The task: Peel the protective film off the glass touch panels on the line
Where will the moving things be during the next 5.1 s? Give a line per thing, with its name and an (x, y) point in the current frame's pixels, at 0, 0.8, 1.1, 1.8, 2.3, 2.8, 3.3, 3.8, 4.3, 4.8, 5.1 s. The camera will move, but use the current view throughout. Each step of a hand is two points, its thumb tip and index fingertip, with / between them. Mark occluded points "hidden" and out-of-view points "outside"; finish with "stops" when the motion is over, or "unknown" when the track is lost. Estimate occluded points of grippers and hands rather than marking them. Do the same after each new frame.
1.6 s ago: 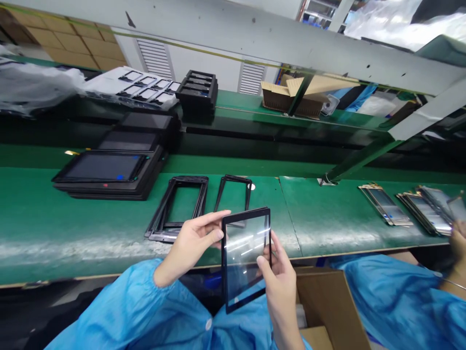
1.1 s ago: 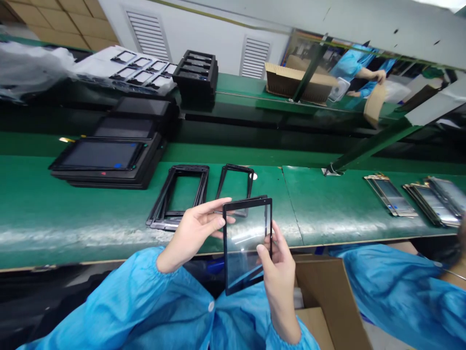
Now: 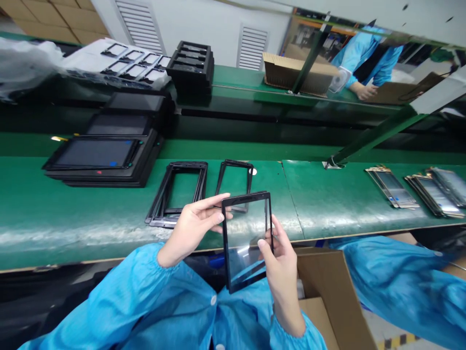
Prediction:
black-bordered glass touch panel: (248, 241) (244, 255) (244, 256) (237, 240) (236, 243) (237, 253) (234, 259) (242, 259) (242, 242) (261, 224) (258, 234)
black plastic bezel frame: (248, 240) (244, 256) (244, 257) (237, 241) (236, 244) (237, 254) (234, 260) (242, 260) (242, 243) (260, 225) (258, 234)
left hand: (227, 214)/(228, 195) (226, 228)/(229, 212) (226, 229)/(229, 214) (216, 216)/(213, 201) (213, 217)/(208, 202) (236, 230)/(241, 231) (235, 224)/(240, 215) (237, 243)/(246, 213) (222, 219)/(219, 206) (231, 224)/(233, 210) (236, 240)/(244, 234)
right hand: (261, 238)/(271, 217) (278, 223)/(274, 213) (273, 225)/(269, 222) (289, 224)/(276, 233) (293, 227)/(278, 229) (272, 237)/(268, 233) (278, 225)/(262, 226) (261, 230)/(251, 240) (287, 231)/(281, 224) (288, 227)/(287, 207) (269, 227)/(286, 207)

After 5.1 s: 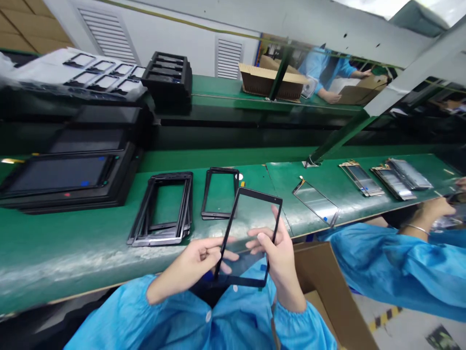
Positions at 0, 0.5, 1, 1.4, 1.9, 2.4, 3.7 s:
black-bordered glass touch panel: (249, 238) (252, 238) (247, 242) (240, 254) (250, 234) (249, 238) (210, 207)
black plastic bezel frame: (249, 239) (252, 239) (247, 243) (240, 255) (250, 235) (249, 239) (210, 208)
left hand: (227, 248)/(236, 240) (231, 264)/(237, 238) (227, 278)/(233, 230) (227, 249)/(235, 216) (204, 238)/(214, 231) (203, 235)/(213, 224) (147, 248)/(165, 215)
right hand: (258, 231)/(273, 208) (260, 229)/(277, 209) (257, 231)/(272, 211) (251, 239)/(267, 214) (261, 234)/(265, 220) (259, 242)/(261, 233) (219, 211)/(222, 203)

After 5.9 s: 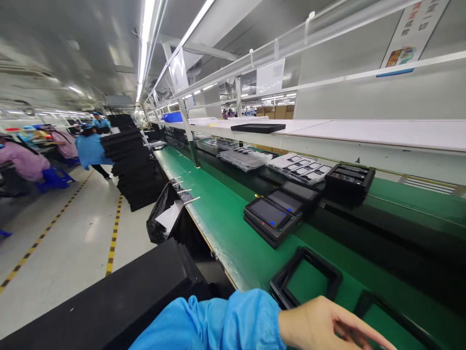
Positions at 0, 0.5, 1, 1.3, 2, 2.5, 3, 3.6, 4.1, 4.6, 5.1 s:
black plastic bezel frame: (341, 343) outside outside outside outside outside outside outside outside outside outside

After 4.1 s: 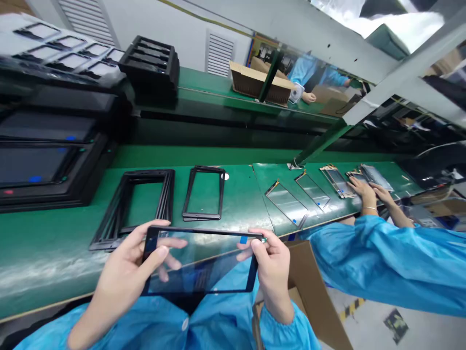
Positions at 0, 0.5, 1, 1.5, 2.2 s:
black-bordered glass touch panel: (202, 261) (203, 276) (189, 281) (195, 270) (202, 264)
black plastic bezel frame: (202, 262) (203, 277) (189, 282) (195, 271) (202, 265)
left hand: (169, 240)/(164, 225) (198, 246)/(208, 243) (208, 254)/(224, 244) (190, 235)/(197, 222) (188, 249)/(196, 224)
right hand: (252, 235)/(246, 233) (247, 242)/(244, 238) (225, 241)/(221, 238) (238, 223)/(223, 236) (249, 224)/(237, 221)

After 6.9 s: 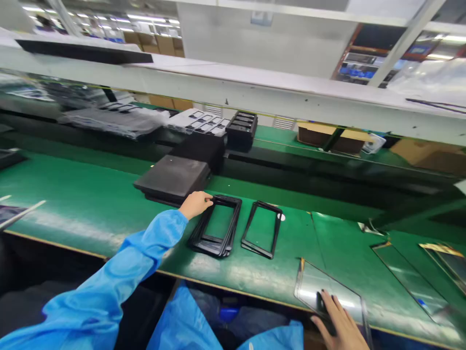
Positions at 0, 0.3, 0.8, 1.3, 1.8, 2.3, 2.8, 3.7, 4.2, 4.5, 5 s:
black-bordered glass touch panel: (331, 299) (331, 306) (277, 298) (272, 296) (272, 295) (270, 297) (269, 300) (268, 308) stops
black plastic bezel frame: (217, 224) (212, 218) (262, 267) (264, 276) (264, 275) (263, 274) (262, 277) (265, 273) stops
left hand: (211, 194)/(209, 193) (215, 193)/(215, 189) (249, 247)/(253, 230) (249, 252)/(253, 237) (249, 255)/(254, 237) (248, 254)/(256, 238) (247, 251)/(257, 254) (248, 254)/(254, 241) stops
right hand: (316, 312)/(319, 293) (351, 332)/(337, 312) (291, 289)/(301, 271) (286, 285)/(296, 268) (285, 284)/(296, 267) (284, 286)/(295, 269) (284, 292)/(296, 275) stops

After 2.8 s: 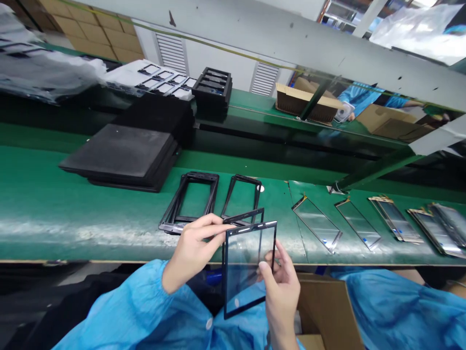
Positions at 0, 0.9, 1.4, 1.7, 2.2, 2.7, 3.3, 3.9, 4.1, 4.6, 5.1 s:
black-bordered glass touch panel: (249, 268) (249, 276) (249, 277) (249, 276) (249, 277) (250, 267) (248, 267) (248, 267) (247, 266) (247, 260) (239, 279)
black plastic bezel frame: (242, 253) (245, 249) (244, 249) (244, 250) (244, 250) (246, 260) (247, 263) (246, 262) (246, 262) (246, 257) (239, 280)
left hand: (225, 230)/(236, 231) (226, 233)/(232, 219) (225, 233)/(231, 219) (227, 234)/(232, 220) (227, 234)/(232, 219) (230, 237)/(235, 220) (229, 235)/(232, 219) (229, 234)/(231, 218) (228, 234)/(230, 217) (229, 232)/(230, 217) (221, 244)/(225, 230)
right hand: (263, 259)/(274, 241) (263, 259)/(274, 241) (261, 259)/(271, 241) (261, 259)/(273, 240) (261, 260)/(271, 240) (262, 258)/(274, 239) (262, 259)/(273, 240) (260, 258)/(272, 238) (260, 256)/(271, 238) (261, 257)/(272, 239) (272, 242)/(267, 239)

